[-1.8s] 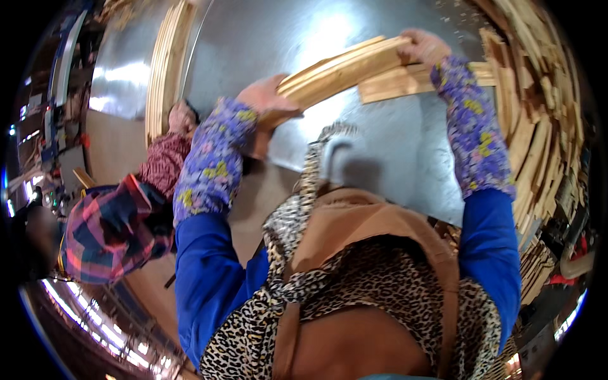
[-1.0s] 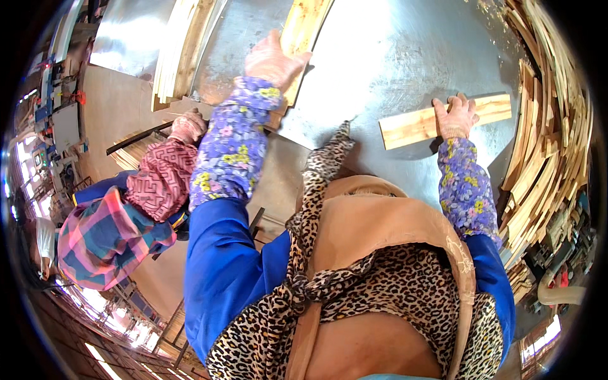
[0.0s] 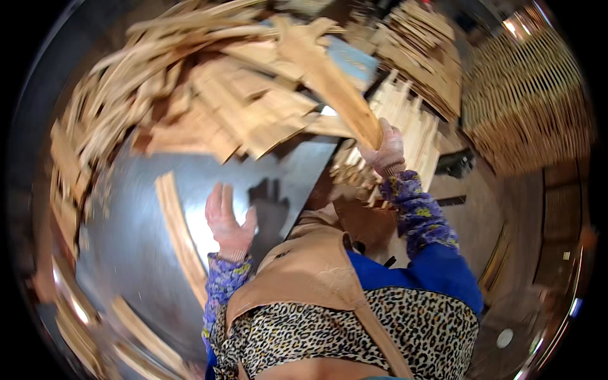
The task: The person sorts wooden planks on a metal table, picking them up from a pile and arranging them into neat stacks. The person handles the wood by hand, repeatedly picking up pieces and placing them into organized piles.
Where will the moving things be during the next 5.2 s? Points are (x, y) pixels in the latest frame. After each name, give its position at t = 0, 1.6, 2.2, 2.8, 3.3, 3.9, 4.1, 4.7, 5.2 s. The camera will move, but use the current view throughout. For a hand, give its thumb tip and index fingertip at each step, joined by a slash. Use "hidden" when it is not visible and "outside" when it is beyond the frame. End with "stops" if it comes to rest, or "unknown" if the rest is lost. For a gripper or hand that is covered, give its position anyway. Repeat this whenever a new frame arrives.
dark-streaked wooden plank: (181, 237) (146, 303) (144, 284) (136, 264) (138, 278) (149, 334) (137, 332) (149, 328) (152, 346)
plain wooden plank: hidden (198, 143) (162, 238) stops
narrow wooden plank: hidden hidden (139, 260) (99, 75) hidden hidden hidden hidden hidden
bunch of pale planks: hidden hidden hidden hidden (166, 195) (164, 315) (140, 313) (160, 317) (160, 317)
grained wooden plank: hidden hidden hidden hidden hidden (162, 288) (162, 288) (132, 296) (142, 312)
left hand: (249, 210)/(228, 186) (155, 296)/(169, 281) (170, 281)/(185, 271) (171, 277)/(176, 264) (169, 292)/(173, 278) (167, 331)/(167, 329) (171, 331)/(169, 331) (194, 322)/(174, 324) (171, 346)/(173, 331)
right hand: (359, 144)/(376, 118) (201, 149)/(200, 138) (230, 274)/(222, 255) (129, 101)/(151, 103) (177, 190)/(189, 175) (184, 313)/(178, 298) (188, 334)/(177, 326) (154, 280)/(134, 265) (138, 319)/(145, 310)

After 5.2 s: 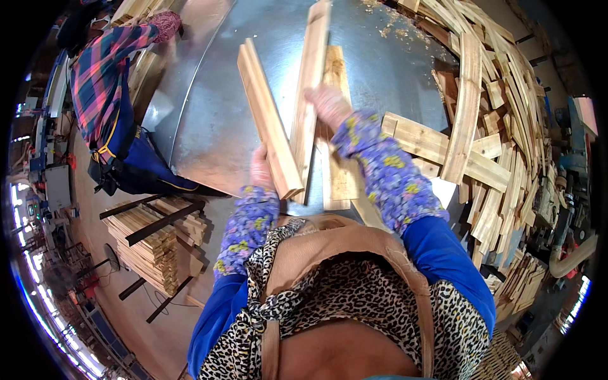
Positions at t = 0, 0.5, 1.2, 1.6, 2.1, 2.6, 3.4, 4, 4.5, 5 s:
dark-streaked wooden plank: (269, 119) (243, 101) (236, 109) (240, 111) (237, 99) (249, 104) hidden hidden hidden hidden
plain wooden plank: (367, 209) (367, 209) (367, 209) (348, 144) (250, 107) (265, 111) hidden hidden hidden hidden
bunch of pale planks: (338, 142) (329, 112) (249, 107) (250, 113) (245, 102) (257, 108) hidden hidden hidden hidden
grained wooden plank: (310, 97) (326, 108) (249, 107) (248, 112) (242, 101) (253, 106) hidden hidden hidden hidden
pale wooden plank: hidden hidden hidden hidden hidden (462, 91) (450, 113) (415, 138) (344, 129) (253, 102)
pair of knotty planks: (445, 150) (445, 150) (445, 150) (445, 150) (445, 150) (445, 150) (444, 131) (423, 161) (352, 134) (258, 106)
left hand: (265, 143)/(286, 140) (245, 160)/(229, 151) (258, 160)/(236, 135) (256, 159)/(231, 128) (251, 163)/(229, 130) (350, 133)/(340, 118) (420, 135)/(412, 109) (384, 139)/(380, 150) (333, 151)/(325, 144) (245, 148)/(221, 132)
right hand: (303, 92)/(309, 100) (323, 141)/(344, 113) (270, 147)/(276, 137) (361, 135)/(361, 134) (263, 125)/(270, 119) (433, 139)/(439, 140) (464, 126)/(460, 126) (447, 149)/(427, 133) (352, 122)/(346, 126) (395, 143)/(411, 133)

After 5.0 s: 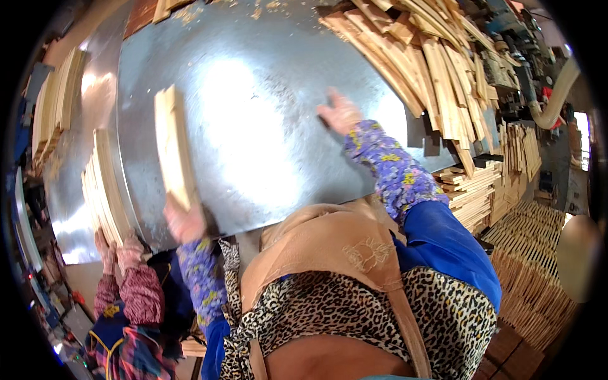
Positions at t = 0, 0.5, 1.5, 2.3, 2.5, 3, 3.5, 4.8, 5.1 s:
pale wooden plank: (176, 152) (141, 196) hidden hidden hidden hidden hidden hidden hidden
pair of knotty planks: (182, 152) (147, 195) hidden hidden hidden hidden hidden hidden hidden
smooth wooden plank: hidden (438, 81) (308, 86) (246, 108) (266, 124) (305, 111) (295, 114) (252, 125) (256, 127)
tan wooden plank: hidden hidden (413, 15) (361, 72) (357, 63) (311, 111) (297, 115) hidden hidden
yellowish wooden plank: hidden hidden hidden (388, 135) (388, 135) (403, 127) (338, 101) (273, 114) (277, 113)
left hand: (194, 194)/(167, 193) (192, 192)/(176, 181) (309, 112)/(304, 112) (250, 136)/(247, 136) (263, 129)/(260, 134) (294, 118)/(313, 128) (281, 126)/(306, 125) (260, 155)/(256, 150) (258, 151)/(255, 149)
right hand: (320, 108)/(332, 89) (427, 94)/(446, 83) (431, 21)/(422, 26) (384, 156)/(382, 136) (386, 108)/(389, 83) (378, 154)/(364, 130) (329, 80)/(316, 99) (269, 119)/(271, 101) (283, 109)/(283, 98)

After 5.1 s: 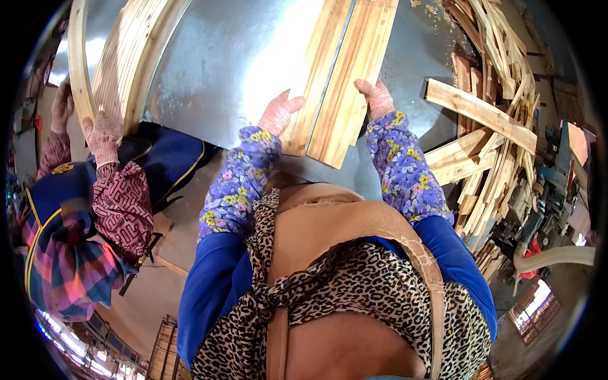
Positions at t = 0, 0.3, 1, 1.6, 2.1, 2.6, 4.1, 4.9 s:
smooth wooden plank: (317, 74) (309, 73) (297, 59) (247, 46) outside hidden outside outside
yellowish wooden plank: (353, 81) (353, 77) (337, 67) (267, 44) (155, 30) hidden hidden hidden
knotty wooden plank: (483, 112) (483, 112) (483, 112) (483, 112) (483, 112) (483, 112) (341, 83) (318, 92)
bunch of wooden planks: (461, 160) (461, 160) (461, 160) (461, 160) (461, 160) (461, 160) (439, 151) (415, 139)
left hand: (303, 97)/(298, 91) (295, 88)/(293, 83) (272, 92)/(283, 76) (244, 94)/(254, 83) (200, 7)/(209, 6) outside (333, 89)/(334, 92) (300, 82)/(319, 100)
right hand: (357, 81)/(361, 70) (356, 78)/(356, 67) (340, 69)/(343, 65) (268, 58)/(297, 44) (170, 75)/(182, 64) (410, 92)/(410, 101) (418, 152)/(419, 146) (414, 136)/(414, 140)

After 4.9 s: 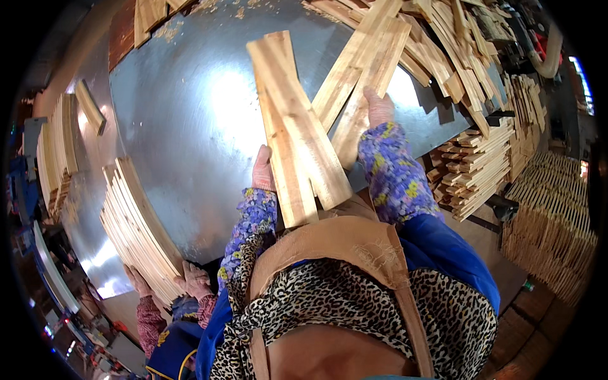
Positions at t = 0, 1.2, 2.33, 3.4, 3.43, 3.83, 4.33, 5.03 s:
knotty wooden plank: (283, 133) (261, 130) (194, 154) (140, 207) (137, 205) hidden hidden hidden
bunch of wooden planks: (366, 90) (283, 113) (204, 144) (150, 191) (147, 188) hidden hidden hidden
long knotty plank: hidden hidden hidden hidden hidden hidden (352, 41) (317, 65)
light knotty plank: hidden hidden hidden hidden hidden hidden (427, 50) (393, 48)
left hand: (262, 144)/(286, 139) (255, 141)/(267, 135) (232, 202)/(204, 206) (160, 245)/(169, 221) (157, 245)/(166, 220) (133, 243)/(143, 219) (300, 126)/(278, 117) (325, 98)/(322, 100)
right hand: (365, 88)/(371, 89) (288, 97)/(276, 99) (222, 196)/(225, 176) (133, 179)/(133, 162) (144, 181)/(144, 167) (205, 198)/(204, 183) (423, 56)/(428, 55) (391, 47)/(409, 40)

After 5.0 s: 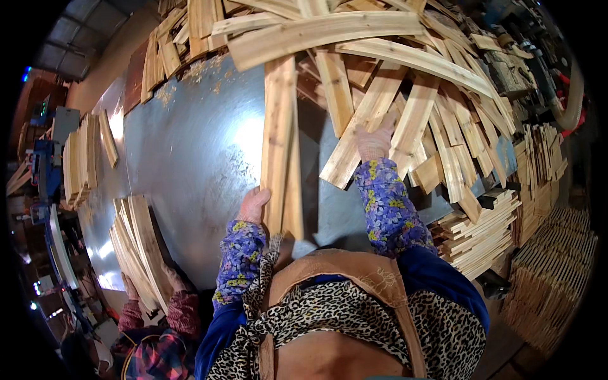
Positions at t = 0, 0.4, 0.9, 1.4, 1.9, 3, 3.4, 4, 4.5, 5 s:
long knotty plank: (278, 147) (280, 181) (228, 197) (204, 182) (228, 176) (159, 245) (157, 242) hidden hidden hidden
light knotty plank: (363, 123) (345, 147) (233, 196) (204, 183) (227, 178) (160, 243) (160, 240) hidden hidden hidden
long wooden board: (418, 59) (418, 59) (418, 59) (278, 134) hidden hidden hidden hidden hidden hidden
wide wooden plank: (323, 33) (323, 33) (323, 33) (323, 33) (256, 138) (160, 240) (158, 241) hidden hidden hidden
light wooden plank: hidden hidden hidden hidden (287, 104) (287, 104) (287, 104) (270, 133) (304, 162) (234, 165)
light wooden plank: hidden hidden hidden hidden hidden hidden hidden (402, 106) (315, 162) (252, 173)
left hand: (272, 187)/(278, 184) (263, 205)/(274, 198) (225, 218)/(242, 212) (208, 216)/(194, 206) (247, 232)/(217, 214) (188, 280)/(167, 279) (186, 280)/(164, 279) (282, 188)/(261, 161) (290, 211)/(276, 182) (250, 213)/(244, 200)
right hand: (358, 124)/(385, 111) (308, 181)/(316, 169) (293, 128)/(303, 120) (269, 130)/(284, 109) (245, 180)/(250, 173) (181, 280)/(183, 265) (282, 144)/(287, 156) (350, 140)/(374, 118) (299, 174)/(308, 160) (322, 51)/(341, 43)

